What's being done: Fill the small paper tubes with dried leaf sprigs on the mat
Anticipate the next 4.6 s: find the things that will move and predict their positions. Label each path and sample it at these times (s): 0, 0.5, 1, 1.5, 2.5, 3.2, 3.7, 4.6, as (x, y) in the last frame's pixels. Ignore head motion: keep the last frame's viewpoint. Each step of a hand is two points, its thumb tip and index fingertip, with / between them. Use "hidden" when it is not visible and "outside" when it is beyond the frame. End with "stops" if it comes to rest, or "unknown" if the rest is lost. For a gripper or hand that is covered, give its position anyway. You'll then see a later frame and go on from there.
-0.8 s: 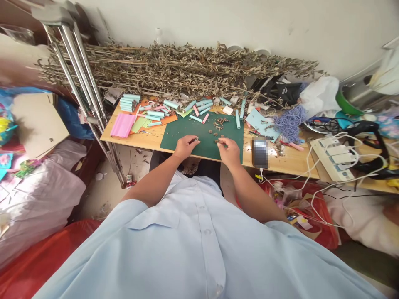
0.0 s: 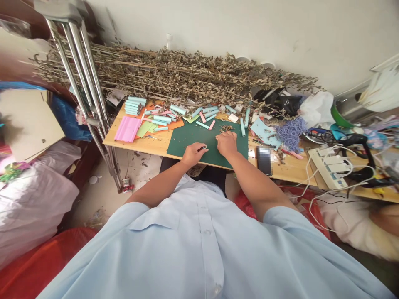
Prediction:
dried leaf sprig: (228, 156) (228, 158) (227, 159) (228, 159) (228, 158) (217, 148) (207, 148) (207, 147)
right hand: (219, 139)/(216, 140) (227, 157)/(225, 157) (226, 159)/(223, 159) (225, 159)/(225, 155) (224, 159)/(224, 156) (214, 148)/(213, 149) (207, 146)/(208, 147) (209, 148)/(206, 149)

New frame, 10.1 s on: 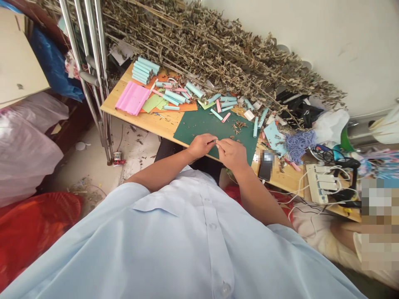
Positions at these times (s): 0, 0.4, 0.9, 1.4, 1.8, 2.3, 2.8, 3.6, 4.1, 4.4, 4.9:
dried leaf sprig: hidden hidden hidden (232, 137) (231, 137) (229, 135) (219, 139) (218, 140) (216, 142) stops
right hand: (220, 145)/(215, 143) (217, 142)/(215, 143) (218, 142)/(214, 143) (240, 142)/(237, 139) (231, 136)/(231, 139) (227, 136)/(223, 135) (219, 140)/(216, 139) (218, 141)/(213, 140) (218, 141)/(217, 141) (219, 143)/(217, 142) (219, 144)/(217, 143)

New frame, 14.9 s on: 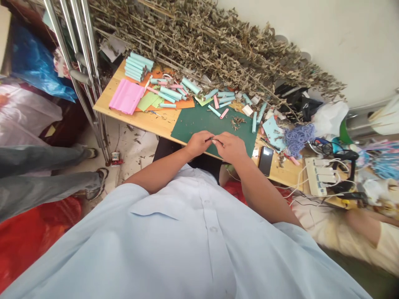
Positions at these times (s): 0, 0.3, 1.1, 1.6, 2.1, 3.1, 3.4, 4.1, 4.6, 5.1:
right hand: (215, 141)/(212, 141) (215, 140)/(212, 141) (217, 141)/(212, 137) (218, 143)/(213, 135) (215, 145)/(211, 136) (240, 141)/(238, 142) (238, 143)/(239, 140) (217, 140)/(215, 134) (214, 137)/(212, 135) (216, 141)/(211, 135)

